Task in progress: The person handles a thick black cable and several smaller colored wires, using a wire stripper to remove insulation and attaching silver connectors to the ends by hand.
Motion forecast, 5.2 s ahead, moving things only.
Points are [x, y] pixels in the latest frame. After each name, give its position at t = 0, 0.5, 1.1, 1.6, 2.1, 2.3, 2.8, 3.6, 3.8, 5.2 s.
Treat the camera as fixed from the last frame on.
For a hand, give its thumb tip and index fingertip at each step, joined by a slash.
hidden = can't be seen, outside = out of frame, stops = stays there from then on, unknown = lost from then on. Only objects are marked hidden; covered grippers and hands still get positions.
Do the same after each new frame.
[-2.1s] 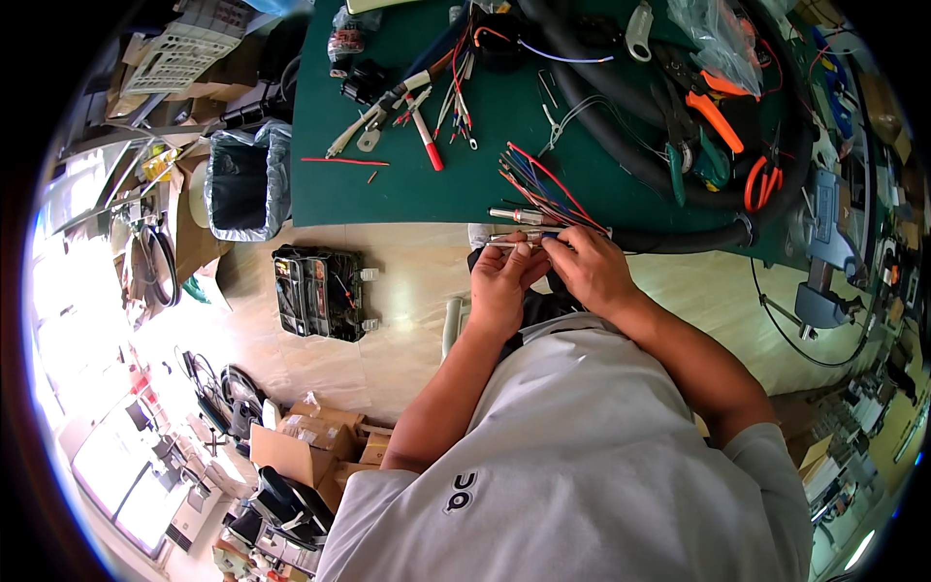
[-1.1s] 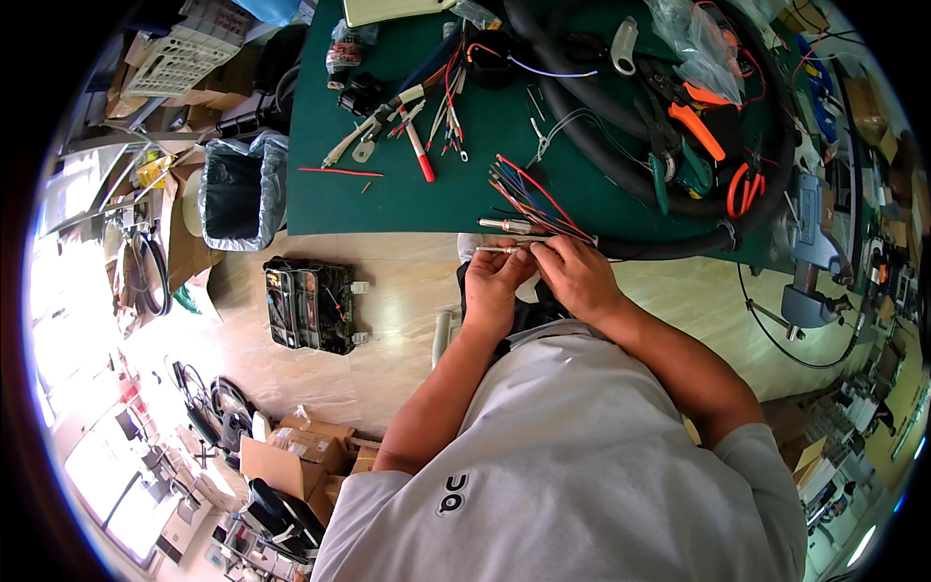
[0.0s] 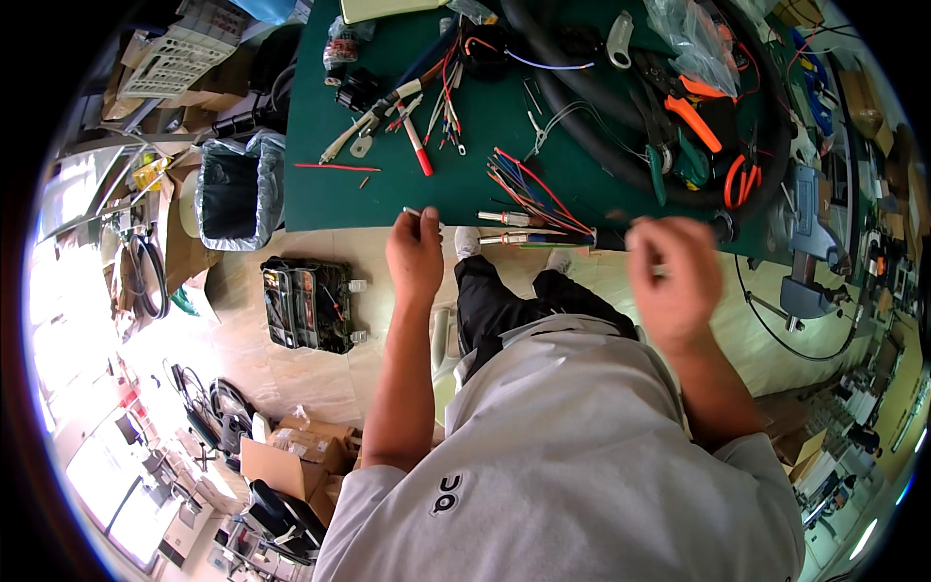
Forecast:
silver pin connector: [416, 214] [420, 179] stops
short red wire: [337, 166] [337, 166] [337, 166] [351, 169] [354, 181] [355, 182] [386, 215] [352, 237] [327, 245] [356, 230]
green-handled wire stripper: [656, 148] [656, 148] [656, 148] [669, 143] [708, 171] [685, 187] [526, 267] [411, 264] [400, 253] [401, 248]
left hand: [432, 207]/[435, 221] [438, 179]/[417, 182] [354, 187]/[361, 163] [348, 171]/[349, 164] [357, 190]/[347, 182] [352, 191]/[349, 188] [378, 226]/[384, 220] [357, 250]/[361, 242] [366, 258]/[356, 246] [347, 253]/[367, 237]
right hand: [637, 235]/[645, 224] [728, 53]/[725, 59] [654, 119]/[688, 90] [663, 155]/[685, 115] [697, 186]/[719, 155] [665, 213]/[677, 168] [526, 290]/[513, 233] [430, 295]/[421, 237] [444, 278]/[415, 220] [432, 279]/[411, 221]

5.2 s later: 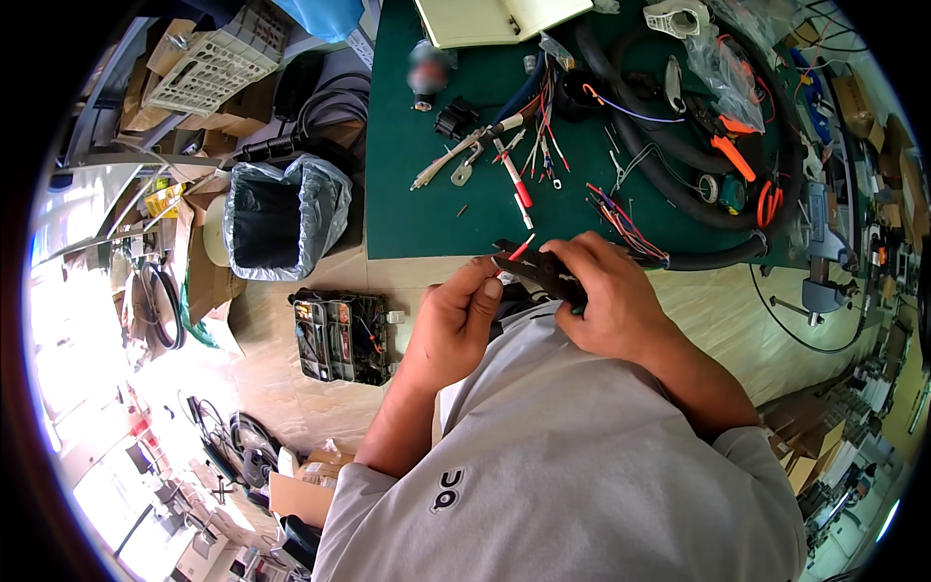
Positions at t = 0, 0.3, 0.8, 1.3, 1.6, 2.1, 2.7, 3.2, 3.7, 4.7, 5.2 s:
left hand: [495, 279]/[508, 265] [499, 282]/[513, 262] [501, 282]/[517, 263] [504, 284]/[514, 284] [505, 284]/[518, 264] [513, 277]/[516, 271] [511, 277]/[517, 288] [515, 280]/[520, 284] [515, 279]/[522, 280] [511, 287]/[522, 276] [519, 288]/[520, 275]

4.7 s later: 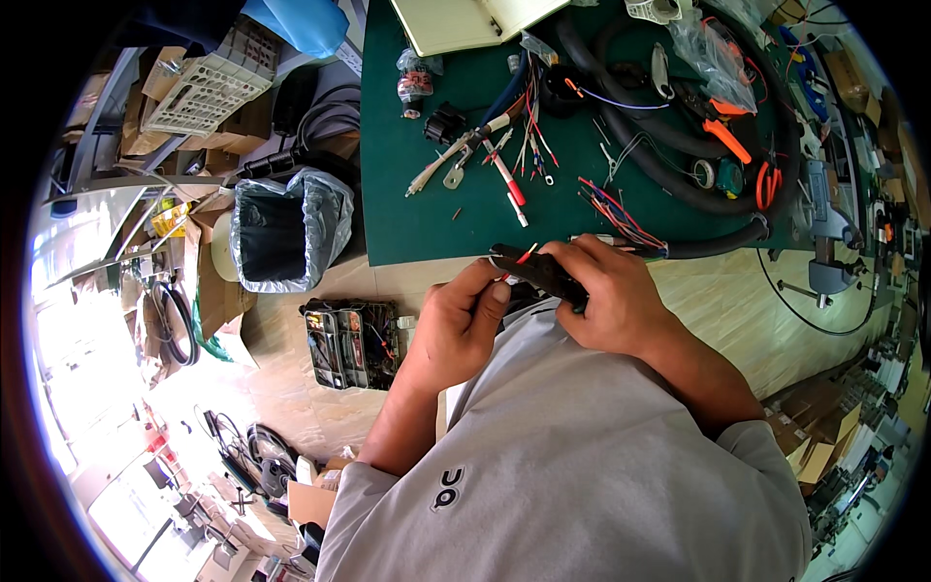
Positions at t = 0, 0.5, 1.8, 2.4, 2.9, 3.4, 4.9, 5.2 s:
short red wire: [518, 262] [517, 267] [531, 275] [530, 281] [533, 284] [537, 296] [544, 288] [549, 282]
green-handled wire stripper: [553, 276] [550, 279] [562, 282] [563, 288] [563, 292] [567, 298] [574, 296] [576, 291]
left hand: [503, 284]/[514, 273] [511, 285]/[512, 272] [520, 286]/[516, 286] [513, 294]/[522, 287] [521, 298]/[522, 298] [524, 307]/[538, 318] [527, 302]/[518, 299] [530, 293]/[518, 305]
right hand: [566, 300]/[550, 250] [564, 301]/[551, 250] [575, 301]/[560, 244] [575, 304]/[559, 248] [576, 306]/[560, 251] [575, 312]/[558, 258] [581, 310]/[566, 260] [581, 308]/[569, 255]

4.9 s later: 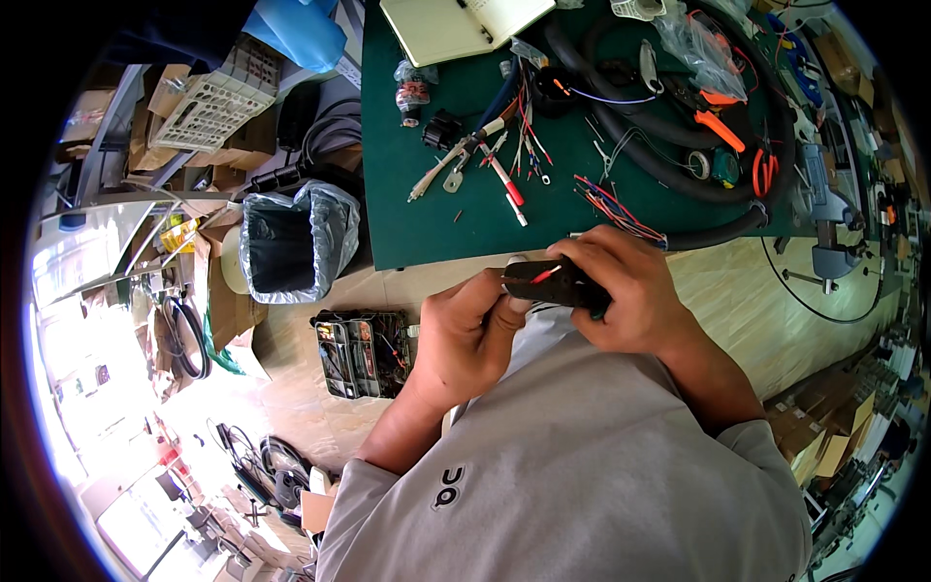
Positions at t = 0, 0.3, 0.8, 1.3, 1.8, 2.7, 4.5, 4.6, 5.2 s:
short red wire: [538, 278] [542, 270] [557, 316] [547, 275] [565, 300] [510, 245] [554, 276] [554, 277] [549, 282]
green-handled wire stripper: [569, 285] [571, 279] [580, 303] [575, 284] [588, 293] [715, 217] [587, 288] stops
left hand: [523, 291]/[513, 290] [524, 282]/[513, 293] [540, 324]/[557, 353] [529, 289]/[513, 298] [552, 309]/[554, 335] [498, 254]/[532, 269] [536, 293]/[540, 288] stops
right hand: [578, 300]/[558, 249] [577, 297]/[561, 243] [584, 290]/[565, 252] [585, 299]/[569, 243] [592, 287]/[576, 242] [698, 251]/[684, 184] [599, 305]/[586, 249] [600, 305]/[586, 249] [604, 303]/[591, 244]

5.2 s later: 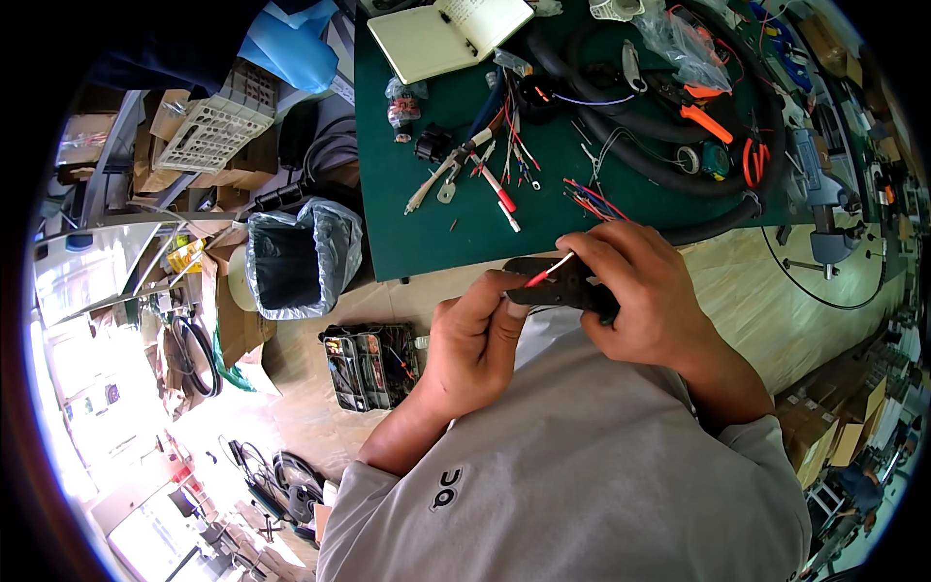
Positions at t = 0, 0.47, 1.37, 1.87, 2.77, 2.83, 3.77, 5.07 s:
short red wire: [534, 281] [534, 283] [541, 285] [544, 290] [551, 270] [552, 269] [555, 284] [563, 268]
green-handled wire stripper: [573, 287] [577, 287] [579, 293] [580, 296] [581, 282] [582, 281] [588, 287] [593, 281]
left hand: [518, 298]/[528, 289] [519, 299]/[529, 290] [522, 296]/[528, 289] [526, 302]/[531, 292] [535, 285]/[532, 279] [538, 283]/[534, 283] [540, 294]/[553, 315] [551, 285]/[550, 286]

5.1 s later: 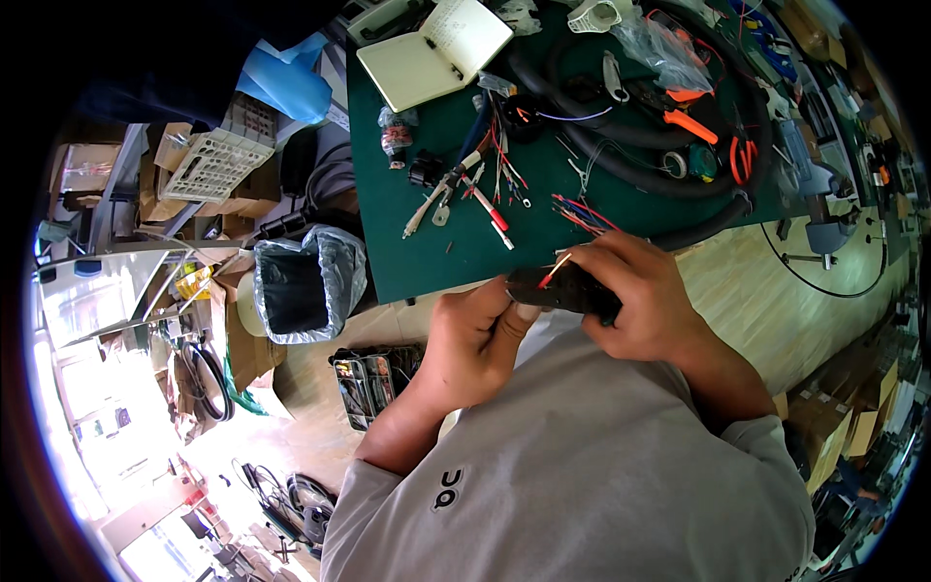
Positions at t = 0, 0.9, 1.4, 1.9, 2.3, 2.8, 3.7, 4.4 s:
short red wire: [545, 281] [546, 306] [549, 291] [547, 319] [550, 306] [554, 297] [551, 299] [552, 305]
green-handled wire stripper: [577, 291] [581, 305] [583, 296] [582, 312] [582, 304] [589, 302] stops
left hand: [535, 298]/[535, 299] [517, 321]/[542, 354] [543, 305]/[548, 290] [528, 335]/[551, 355] [531, 323]/[553, 342] [541, 316]/[562, 320] [533, 310]/[526, 298] [539, 312]/[536, 306]

